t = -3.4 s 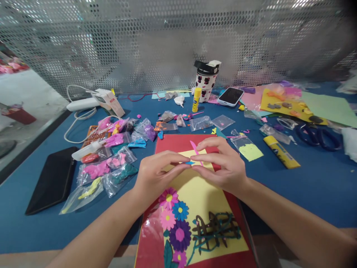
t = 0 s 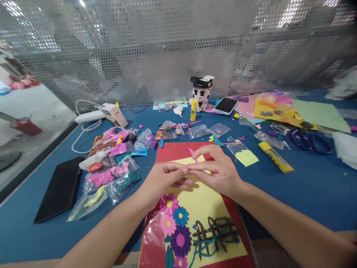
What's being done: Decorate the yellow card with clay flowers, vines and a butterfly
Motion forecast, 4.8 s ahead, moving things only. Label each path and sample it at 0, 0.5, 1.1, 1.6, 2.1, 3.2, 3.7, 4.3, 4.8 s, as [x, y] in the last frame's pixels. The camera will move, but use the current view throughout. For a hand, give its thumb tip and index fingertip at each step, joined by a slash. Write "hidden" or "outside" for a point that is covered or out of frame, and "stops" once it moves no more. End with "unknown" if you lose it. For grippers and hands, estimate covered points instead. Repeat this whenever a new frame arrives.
left hand: [193, 168]/[194, 170] [193, 169]/[194, 172] [190, 165]/[195, 171] [190, 173]/[190, 163] [189, 172]/[189, 168] [193, 175]/[192, 167] [193, 171]/[195, 171] [192, 169]/[195, 172] [191, 168]/[193, 169]

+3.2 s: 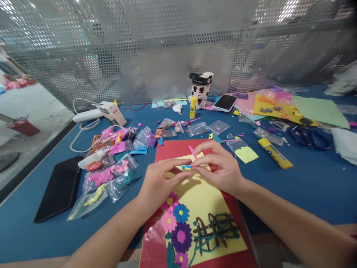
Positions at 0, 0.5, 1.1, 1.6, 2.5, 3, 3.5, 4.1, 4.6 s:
left hand: [193, 172]/[191, 165] [193, 168]/[194, 168] [192, 166]/[195, 169] [190, 165]/[193, 167] [186, 168]/[189, 170] [192, 173]/[190, 162] [186, 177]/[179, 145] [160, 152]/[151, 130] [178, 160]/[183, 155]
right hand: [193, 166]/[192, 167] [194, 165]/[190, 166] [192, 166]/[187, 166] [192, 165]/[190, 164] [194, 165]/[192, 165] [194, 165]/[192, 167] [192, 167]/[190, 168] [189, 179]/[187, 178] [190, 171]/[188, 171]

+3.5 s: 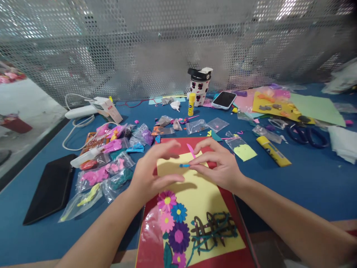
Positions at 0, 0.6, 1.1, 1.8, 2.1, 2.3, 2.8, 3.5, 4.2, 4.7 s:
pink plastic sculpting tool: [193, 153] [193, 151] [193, 150] [198, 163] [198, 158] [194, 153] stops
small blue clay piece: [186, 165] [186, 168] [187, 169] [189, 161] [189, 157] hidden hidden hidden [189, 163] [189, 164]
left hand: [184, 177]/[177, 143] [157, 150]/[147, 127] [175, 158]/[181, 153] [168, 153]/[172, 148] [178, 158]/[180, 149] [186, 168]/[188, 161] [179, 159]/[182, 157] [181, 159]/[185, 163] [190, 168]/[189, 165] [188, 166]/[185, 166]
right hand: [190, 165]/[188, 167] [187, 178]/[185, 177] [188, 169]/[186, 169] [195, 148]/[201, 158] [189, 160]/[187, 160] [187, 163]/[185, 170] [192, 157]/[183, 156] [194, 159]/[186, 162] [190, 163]/[188, 165] [191, 163]/[190, 166]

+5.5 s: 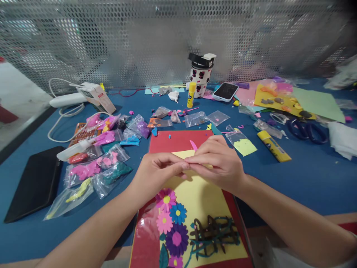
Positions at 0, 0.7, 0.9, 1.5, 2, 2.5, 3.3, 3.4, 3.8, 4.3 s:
left hand: [188, 165]/[190, 169] [183, 163]/[183, 163] [184, 163]/[183, 163] [182, 162]/[185, 162] [188, 162]/[190, 166] [193, 163]/[193, 164] [189, 163]/[189, 166] [189, 164]/[190, 167] [190, 167]/[189, 154] [185, 162]/[186, 162]

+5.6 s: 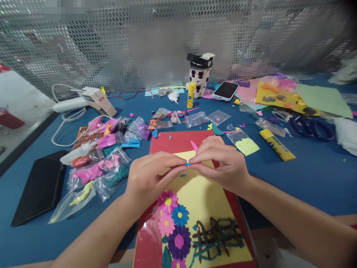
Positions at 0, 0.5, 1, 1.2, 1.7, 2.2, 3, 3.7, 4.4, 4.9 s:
small blue clay piece: [188, 165] [187, 166] [189, 165] [190, 163] [190, 163] [189, 164] [189, 165] [190, 165] [184, 170] [183, 175]
left hand: [186, 169]/[186, 165] [186, 168]/[185, 166] [186, 167]/[187, 165] [190, 168]/[188, 160] [188, 164]/[189, 163] [187, 167]/[186, 164] [188, 168]/[187, 165] [186, 167]/[186, 168] [172, 149]/[175, 149] [174, 153]/[178, 153]
right hand: [188, 163]/[190, 165] [188, 166]/[188, 163] [189, 165]/[189, 166] [193, 162]/[192, 168] [191, 165]/[189, 166] [192, 164]/[192, 167] [191, 163]/[191, 165] [193, 162]/[192, 167] [187, 168]/[186, 170] [185, 172]/[186, 174]

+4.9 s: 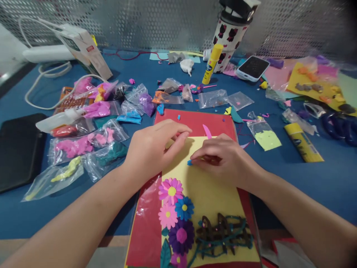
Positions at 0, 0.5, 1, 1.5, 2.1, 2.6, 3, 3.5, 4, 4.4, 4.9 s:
pink plastic sculpting tool: [208, 133] [209, 132] [209, 131] [209, 128] [207, 127] [216, 138] [219, 141] [218, 146] [220, 154] [222, 160] [208, 138]
small blue clay piece: [190, 162] [198, 150] [192, 137] hidden hidden [196, 130] [201, 136] hidden hidden hidden hidden
left hand: [185, 135]/[189, 136] [192, 152]/[204, 146] [192, 140]/[195, 140] [193, 143]/[192, 145] [171, 123]/[182, 118] [194, 130]/[192, 129] [206, 142]/[200, 138] [178, 128]/[187, 122] [205, 141]/[210, 130] [201, 135]/[205, 130] [197, 131]/[200, 126]
right hand: [193, 160]/[192, 162] [202, 151]/[203, 152] [200, 151]/[192, 149] [200, 147]/[193, 142] [203, 136]/[202, 144] [204, 134]/[197, 134] [205, 138]/[204, 143] [232, 116]/[224, 116] [207, 133]/[202, 131] [206, 135]/[191, 124] [205, 141]/[194, 120]

